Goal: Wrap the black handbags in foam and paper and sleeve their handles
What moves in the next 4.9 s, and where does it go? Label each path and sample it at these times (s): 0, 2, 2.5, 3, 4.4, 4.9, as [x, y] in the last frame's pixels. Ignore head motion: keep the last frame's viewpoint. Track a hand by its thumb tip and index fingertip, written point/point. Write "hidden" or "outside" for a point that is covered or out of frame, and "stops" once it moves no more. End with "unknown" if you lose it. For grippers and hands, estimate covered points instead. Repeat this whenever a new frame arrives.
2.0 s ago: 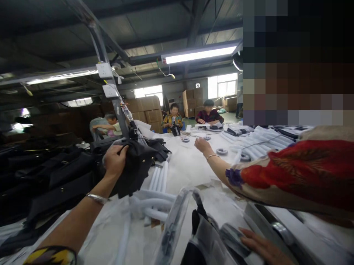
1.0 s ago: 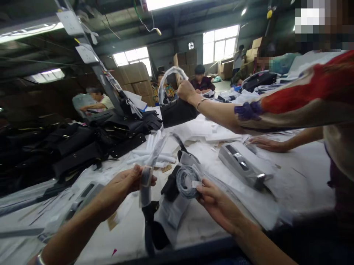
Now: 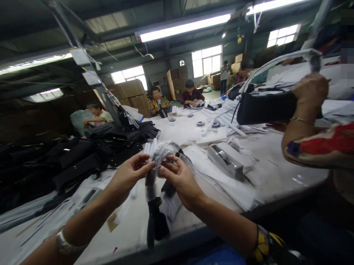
black handbag with foam wrapping: [165, 202] hidden hidden [169, 181] [164, 190] [161, 196]
coiled strap in white wrap: [166, 158] hidden hidden [159, 151] [165, 153] [169, 155]
narrow white foam strip: hidden [232, 128] [207, 132] [192, 167] [163, 158] [164, 157]
right hand: [160, 169]/[166, 158] [233, 126]/[235, 125] [208, 134]/[208, 136] [198, 167]/[193, 166] [167, 152]/[161, 159] [166, 155]/[162, 158]

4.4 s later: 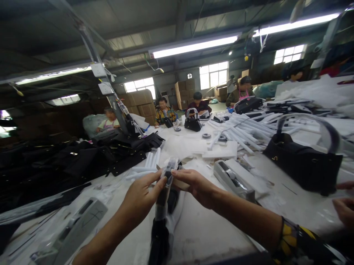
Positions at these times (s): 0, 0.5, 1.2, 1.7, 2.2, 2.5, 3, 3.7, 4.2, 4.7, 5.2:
black handbag with foam wrapping: [166, 217] [161, 223] [166, 224] [170, 225] [181, 215] [179, 216] [176, 218] [170, 212] [170, 206] [165, 215] [158, 226]
coiled strap in white wrap: [170, 172] [174, 174] [172, 174] [175, 174] [173, 175] [169, 176] [167, 177] [158, 179] [159, 179] [161, 180] [164, 181]
narrow white foam strip: [167, 177] [168, 175] [168, 177] [167, 180] [167, 183] [165, 181] [161, 183] [151, 184] [152, 184] [155, 184] [158, 184]
piece of clear tape: hidden hidden hidden hidden hidden hidden hidden hidden [255, 196] [255, 202] [175, 192]
left hand: [167, 178]/[170, 171] [168, 176]/[145, 162] [169, 180]/[161, 165] [167, 179]/[165, 173] [166, 192]/[165, 174] [171, 195]/[165, 174] [166, 182]/[158, 174] [155, 187]/[147, 176] [158, 188]/[148, 176] unknown
right hand: [173, 171]/[165, 177] [171, 174]/[166, 176] [173, 180]/[166, 178] [171, 178]/[168, 174] [167, 180]/[169, 183] [169, 181]/[168, 186] [188, 184]/[184, 178] [242, 176]/[241, 181] [253, 189]/[251, 193] [252, 199]/[255, 206] [180, 193]/[177, 195]

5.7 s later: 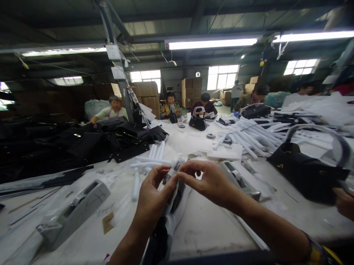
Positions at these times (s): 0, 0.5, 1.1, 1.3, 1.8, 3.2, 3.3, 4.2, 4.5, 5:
black handbag with foam wrapping: [169, 217] [169, 213] [174, 214] [174, 212] [180, 217] [163, 206] [161, 206] [157, 208] stops
coiled strap in white wrap: [174, 175] [176, 175] [176, 171] [177, 171] [184, 172] [180, 177] [181, 176] hidden hidden hidden
narrow white foam strip: [172, 173] [173, 175] [173, 175] [175, 177] [180, 178] [188, 178] [187, 177] hidden hidden hidden
brown hang tag with string: hidden hidden hidden hidden hidden hidden hidden [104, 210] [104, 183] [139, 182]
left hand: [177, 176]/[170, 168] [172, 172]/[172, 169] [175, 173]/[170, 170] [174, 172]/[167, 169] [182, 176]/[176, 172] [113, 205]/[110, 207] [116, 208]/[112, 210] [107, 195]/[105, 195] [102, 167]/[102, 172] [140, 161]/[139, 163]
right hand: [179, 176]/[179, 176] [176, 177]/[178, 166] [191, 176]/[188, 176] [194, 175]/[184, 180] [183, 179]/[177, 181] [190, 174]/[181, 174] [192, 174]/[181, 175] [192, 201]/[186, 197] [166, 186]/[160, 181] [153, 167]/[146, 162]

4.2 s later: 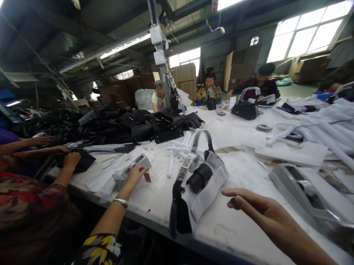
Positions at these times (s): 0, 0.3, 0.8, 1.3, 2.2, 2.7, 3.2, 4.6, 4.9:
black handbag with foam wrapping: [198, 193] [198, 193] [198, 193] [198, 193] [198, 193] [198, 193] [198, 193] [184, 181] [185, 187]
brown hang tag with string: [148, 177] [148, 157] [176, 164] [189, 178] [216, 196] [200, 183] [198, 185] [207, 194] [223, 210]
left hand: [150, 167]/[148, 167] [147, 144]/[147, 149] [178, 144]/[177, 146] [196, 152]/[196, 153] [216, 174]/[212, 174] [203, 155]/[204, 152] [205, 152]/[206, 151] [167, 165]/[168, 169] [170, 169]/[172, 168]
right hand: [232, 200]/[223, 191] [202, 175]/[196, 168] [190, 153]/[183, 146] [206, 167]/[196, 158] [225, 169]/[218, 162] [223, 170]/[216, 166] [209, 175]/[202, 170] [194, 172]/[195, 177] [209, 181]/[206, 186]

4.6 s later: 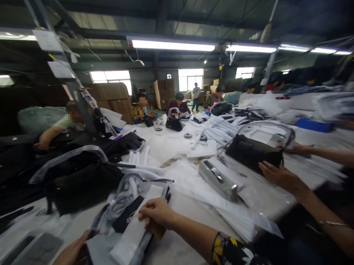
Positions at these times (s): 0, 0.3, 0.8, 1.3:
black handbag with foam wrapping: [130, 228] [132, 239] outside outside
brown hang tag with string: [157, 230] [175, 240] outside outside
left hand: [95, 223]/[100, 228] [97, 231]/[103, 225] [163, 251]/[160, 217] [146, 261]/[150, 255]
right hand: [137, 211]/[140, 217] [155, 215]/[154, 220] [161, 243]/[159, 254] [157, 256]/[146, 254]

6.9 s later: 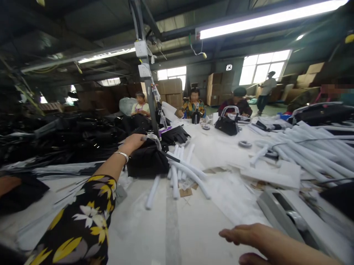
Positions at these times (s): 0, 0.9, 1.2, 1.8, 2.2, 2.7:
black handbag with sleeved handle: [148, 160] [224, 262] [213, 250] [218, 246] stops
small white wrapping piece: hidden hidden hidden [136, 202] [130, 196] outside
left hand: [148, 138]/[145, 133] [240, 168]/[248, 166] [194, 195]/[202, 167] [140, 200]/[137, 196] [134, 202]/[134, 200] outside
right hand: [245, 259]/[223, 238] outside/[247, 231] outside/[235, 241] outside outside outside

